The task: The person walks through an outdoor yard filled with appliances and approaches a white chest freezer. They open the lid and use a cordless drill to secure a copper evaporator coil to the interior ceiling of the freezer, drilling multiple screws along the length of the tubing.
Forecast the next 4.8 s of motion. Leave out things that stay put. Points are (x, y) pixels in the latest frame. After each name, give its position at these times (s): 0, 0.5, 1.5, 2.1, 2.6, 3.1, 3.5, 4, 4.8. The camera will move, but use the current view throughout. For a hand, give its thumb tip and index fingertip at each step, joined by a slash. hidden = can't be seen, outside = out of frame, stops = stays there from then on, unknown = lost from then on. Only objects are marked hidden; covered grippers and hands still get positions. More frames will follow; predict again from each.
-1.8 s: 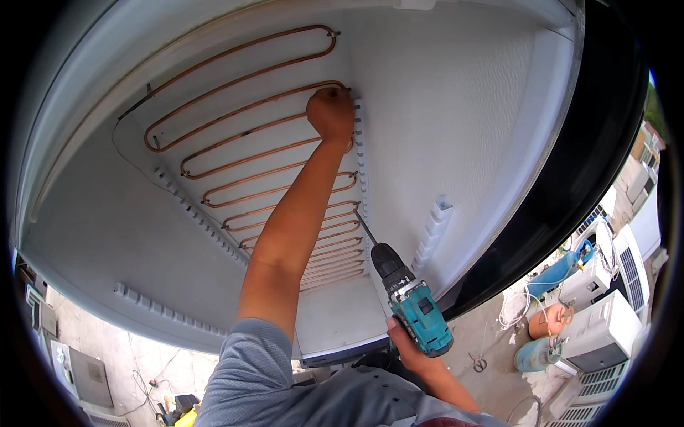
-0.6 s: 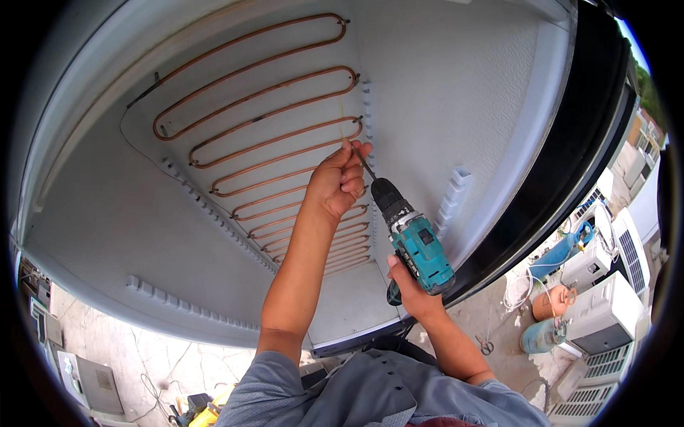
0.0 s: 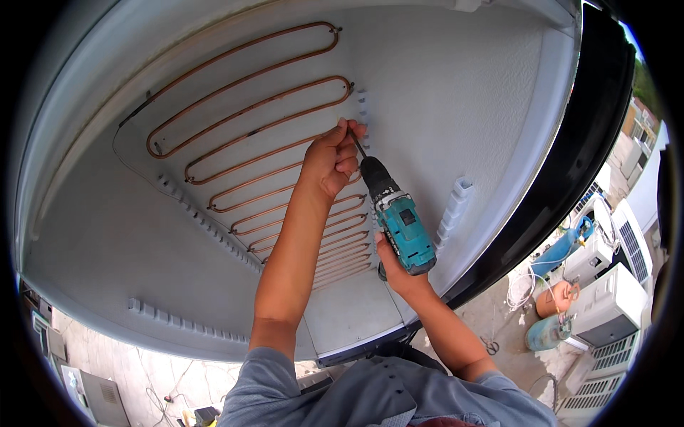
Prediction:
teal and black cordless drill: (399, 221) (395, 184) (389, 160) (388, 156) (388, 156) (389, 157) (388, 156) (387, 155) (385, 151)
left hand: (341, 120)/(353, 126) (346, 103)/(352, 109) (346, 96)/(352, 99) (345, 97)/(353, 99) (343, 96)/(352, 96) (343, 95)/(351, 96) stops
right hand: (377, 239)/(380, 236) (373, 201)/(374, 200) (367, 177)/(371, 172) (366, 171)/(367, 173) (366, 171)/(367, 174) stops

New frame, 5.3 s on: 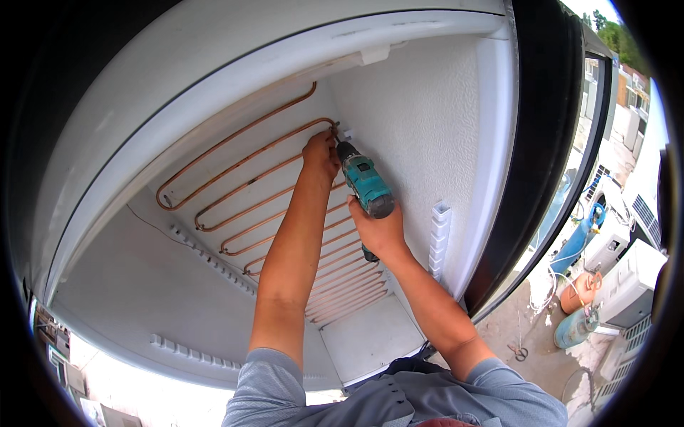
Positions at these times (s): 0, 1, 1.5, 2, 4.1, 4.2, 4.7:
teal and black cordless drill: (366, 181) (347, 178) (354, 172) (360, 169) (317, 285) (318, 289) (326, 298)
left hand: (328, 130)/(335, 130) (277, 174)/(264, 144) (268, 172)/(263, 142) (268, 174)/(265, 141) (253, 277)/(258, 272) (237, 268)/(240, 263) (228, 269)/(232, 262)
right hand: (351, 200)/(358, 203) (351, 203)/(357, 200) (349, 200)/(359, 192) (355, 197)/(365, 192) (314, 311)/(317, 303) (314, 316)/(317, 307) (317, 325)/(322, 317)

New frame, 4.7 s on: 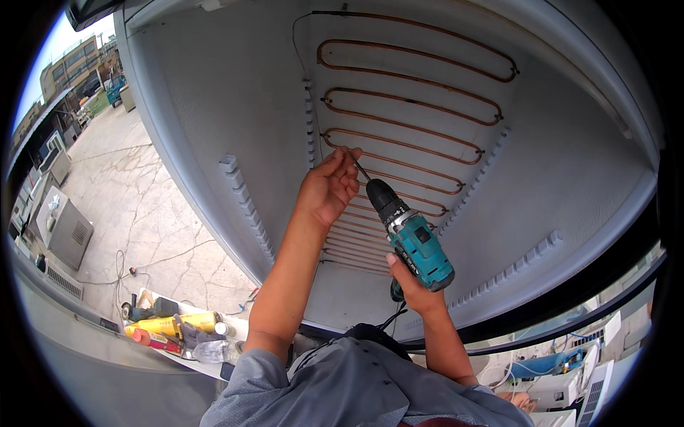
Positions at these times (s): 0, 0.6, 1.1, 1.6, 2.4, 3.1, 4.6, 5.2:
teal and black cordless drill: (414, 240) (413, 238) (407, 236) (427, 229) (433, 226) (437, 236) (440, 232) (440, 231)
left hand: (338, 153)/(346, 150) (334, 150)/(343, 149) (353, 129)/(366, 135) (319, 63)/(317, 61) (328, 63)/(324, 46) (326, 65)/(319, 43) (318, 58)/(315, 59) (320, 57)/(319, 56)
right hand: (389, 257)/(394, 254) (390, 258)/(392, 250) (385, 248)/(390, 245) (396, 237)/(404, 237) (403, 236)/(408, 234) (409, 242)/(416, 241) stops

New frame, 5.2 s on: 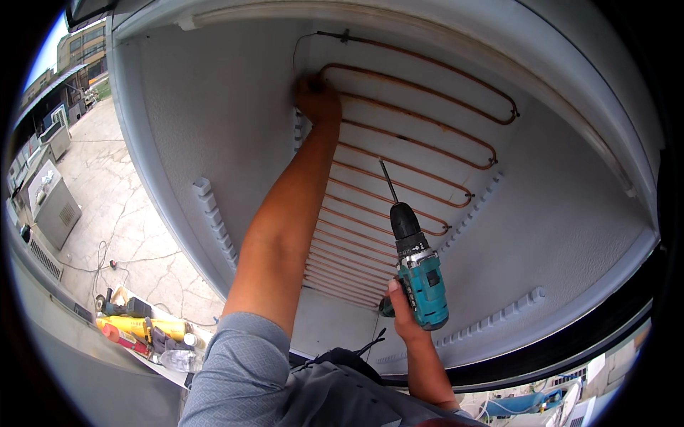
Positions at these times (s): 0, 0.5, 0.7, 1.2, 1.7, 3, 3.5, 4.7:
teal and black cordless drill: (420, 275) (428, 276) (426, 275) (421, 242) (377, 146) (334, 143) (326, 140) (306, 137)
left hand: (321, 82)/(320, 81) (323, 82)/(321, 74) (320, 83)/(318, 73) (327, 86)/(325, 77) (333, 87)/(330, 77) (341, 93)/(336, 80) (333, 86)/(337, 83) (333, 87)/(339, 90)
right hand: (389, 285)/(395, 283) (396, 284)/(402, 282) (393, 283)/(399, 279) (388, 255)/(395, 253) (355, 165)/(367, 169) (332, 164)/(346, 156) (323, 160)/(339, 159) (316, 173)/(332, 156)

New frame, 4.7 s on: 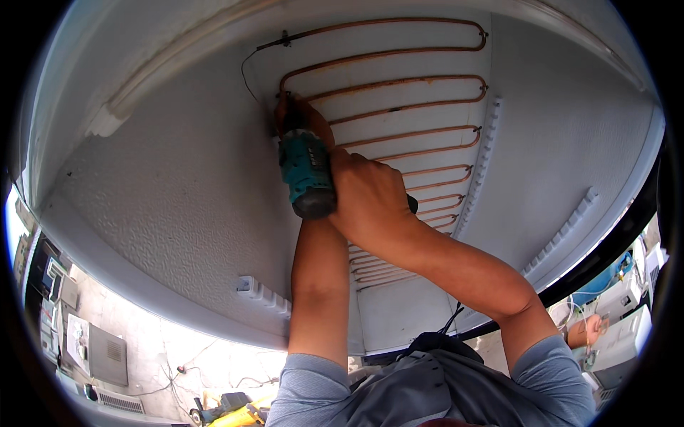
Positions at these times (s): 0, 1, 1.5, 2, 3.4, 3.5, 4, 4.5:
teal and black cordless drill: (305, 165) (294, 146) (310, 142) (323, 136) (323, 143) (326, 142) (332, 136) (326, 133)
left hand: (294, 98)/(299, 98) (288, 103)/(290, 100) (291, 102)/(288, 100) (293, 100)/(284, 97) (299, 98)/(291, 99) stops
right hand: (336, 195)/(342, 170) (328, 183)/(328, 161) (325, 171)/(338, 163) (334, 167)/(343, 159) (333, 171)/(342, 160) (335, 170)/(344, 160) (337, 167)/(344, 153) (332, 162)/(347, 148)

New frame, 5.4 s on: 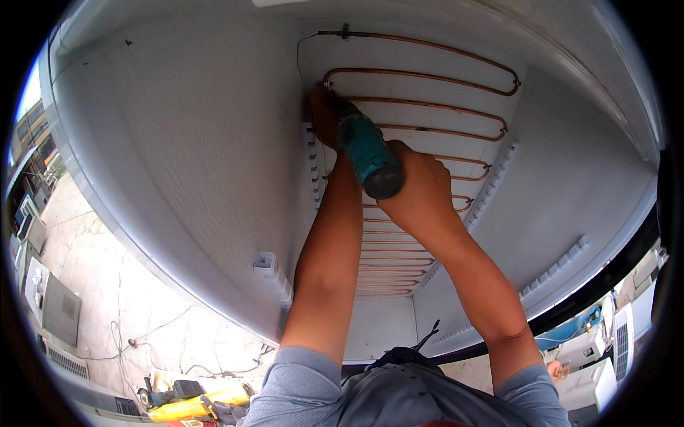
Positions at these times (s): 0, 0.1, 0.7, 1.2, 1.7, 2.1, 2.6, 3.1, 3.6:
teal and black cordless drill: (367, 151) (385, 184) (459, 248) (461, 257) (466, 264) (464, 269) (453, 265) (457, 219) (447, 136)
left hand: (333, 94)/(325, 96) (329, 95)/(323, 95) (334, 47)/(338, 33) (332, 39)/(327, 27) (327, 28)/(316, 18) (325, 33)/(320, 22) (322, 43)/(317, 29) (331, 38)/(323, 24) (337, 43)/(328, 23)
right hand: (377, 181)/(382, 157) (394, 212)/(397, 184) (449, 267)/(456, 258) (450, 278)/(458, 264) (457, 280)/(465, 272) (455, 286)/(463, 275) (446, 282)/(453, 272) (441, 244)/(448, 232) (427, 165)/(436, 167)

